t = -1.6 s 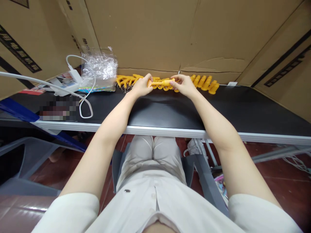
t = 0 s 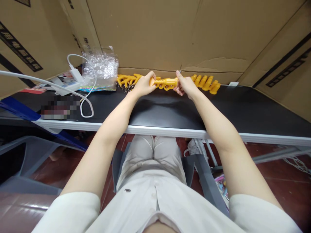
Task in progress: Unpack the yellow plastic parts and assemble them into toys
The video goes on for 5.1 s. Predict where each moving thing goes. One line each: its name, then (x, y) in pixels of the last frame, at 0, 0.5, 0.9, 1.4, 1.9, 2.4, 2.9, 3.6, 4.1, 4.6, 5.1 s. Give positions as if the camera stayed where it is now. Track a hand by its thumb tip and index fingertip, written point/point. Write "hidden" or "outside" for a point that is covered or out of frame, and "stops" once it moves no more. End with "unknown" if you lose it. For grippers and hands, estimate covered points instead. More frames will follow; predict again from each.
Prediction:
right hand: (176, 66)/(171, 86) (168, 79)/(169, 82) (171, 72)/(170, 84) (168, 84)/(170, 76) (167, 83)/(169, 79) (171, 75)/(170, 85) (171, 73)/(169, 85) (172, 72)/(169, 84) (167, 82)/(169, 81) (168, 78)/(168, 82) (166, 88)/(167, 78)

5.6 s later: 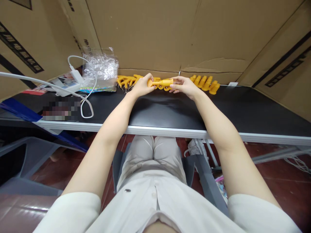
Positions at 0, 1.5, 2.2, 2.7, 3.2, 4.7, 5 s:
yellow T-handle corkscrew: (151, 83) (152, 76) (156, 77) stops
yellow plastic sleeve: (167, 82) hidden (151, 84) (151, 84) (151, 84) hidden hidden
yellow T-handle corkscrew: hidden (143, 89) (139, 78) (139, 74) (137, 73) (152, 84) (151, 83)
yellow plastic sleeve: (215, 89) (215, 89) (215, 89) (215, 85) (215, 83) (167, 83) (167, 82)
left hand: (153, 88)/(153, 83) (141, 95)/(143, 87) (140, 86)/(138, 72) (139, 80)/(133, 67) (140, 76)/(133, 70) (152, 89)/(154, 77) (150, 87)/(153, 80)
right hand: (166, 87)/(168, 81) (152, 88)/(147, 82) (184, 81)/(186, 71) unknown

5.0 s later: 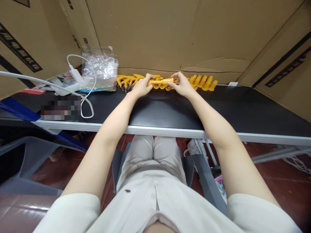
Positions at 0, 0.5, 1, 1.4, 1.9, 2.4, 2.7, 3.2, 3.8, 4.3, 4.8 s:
right hand: (164, 84)/(168, 77) (167, 77)/(171, 85) (167, 77)/(170, 84) (167, 78)/(172, 81) (170, 73)/(170, 86) (170, 71)/(170, 83) (172, 69)/(168, 85) (167, 76)/(171, 82) (169, 70)/(171, 82) (165, 84)/(170, 79) (164, 79)/(171, 81)

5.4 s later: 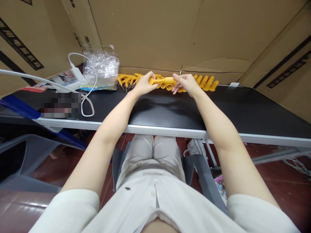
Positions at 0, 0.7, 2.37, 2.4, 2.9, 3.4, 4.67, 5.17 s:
yellow T-handle corkscrew: (153, 81) (154, 80) (194, 61) (195, 60) (189, 72) (186, 78) stops
yellow plastic sleeve: (170, 80) (170, 81) (203, 68) (203, 68) (193, 79) (193, 83) stops
left hand: (157, 86)/(153, 81) (155, 85)/(154, 80) (141, 90)/(139, 82) (141, 91)/(139, 83) (142, 92)/(139, 84) (142, 92)/(140, 84) (140, 90)/(140, 86) (137, 88)/(137, 84)

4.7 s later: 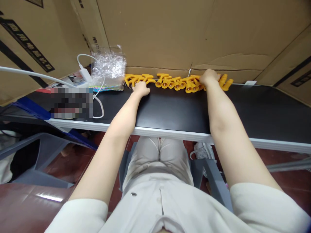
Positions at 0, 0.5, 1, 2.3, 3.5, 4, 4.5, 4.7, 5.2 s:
yellow T-handle corkscrew: (147, 76) (146, 81) (145, 81) (149, 86) (153, 95) (158, 87) (159, 86) (160, 86) (163, 86)
yellow plastic sleeve: hidden hidden hidden (179, 93) (179, 94) (180, 89) (180, 86) (179, 86) (175, 87)
left hand: (147, 91)/(147, 86) (144, 89)/(144, 85) (144, 89)/(145, 87) (147, 78)/(147, 72) (155, 94)/(157, 92) (160, 90)/(160, 88) (160, 89)/(162, 86) (162, 89)/(165, 86) (166, 89)/(167, 88)

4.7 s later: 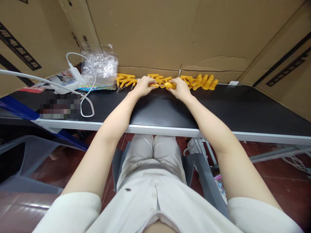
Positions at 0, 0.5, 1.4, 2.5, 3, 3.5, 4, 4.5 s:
left hand: (154, 88)/(156, 86) (157, 88)/(159, 87) (153, 88)/(154, 82) (154, 89)/(155, 82) (152, 89)/(154, 81) (150, 87)/(153, 80) (150, 85)/(153, 79) (151, 85)/(155, 78)
right hand: (169, 90)/(167, 84) (164, 91)/(163, 85) (167, 89)/(166, 84) (163, 89)/(164, 82) (164, 89)/(164, 81) (166, 78)/(171, 85) (170, 73)/(170, 81) (173, 68)/(168, 83)

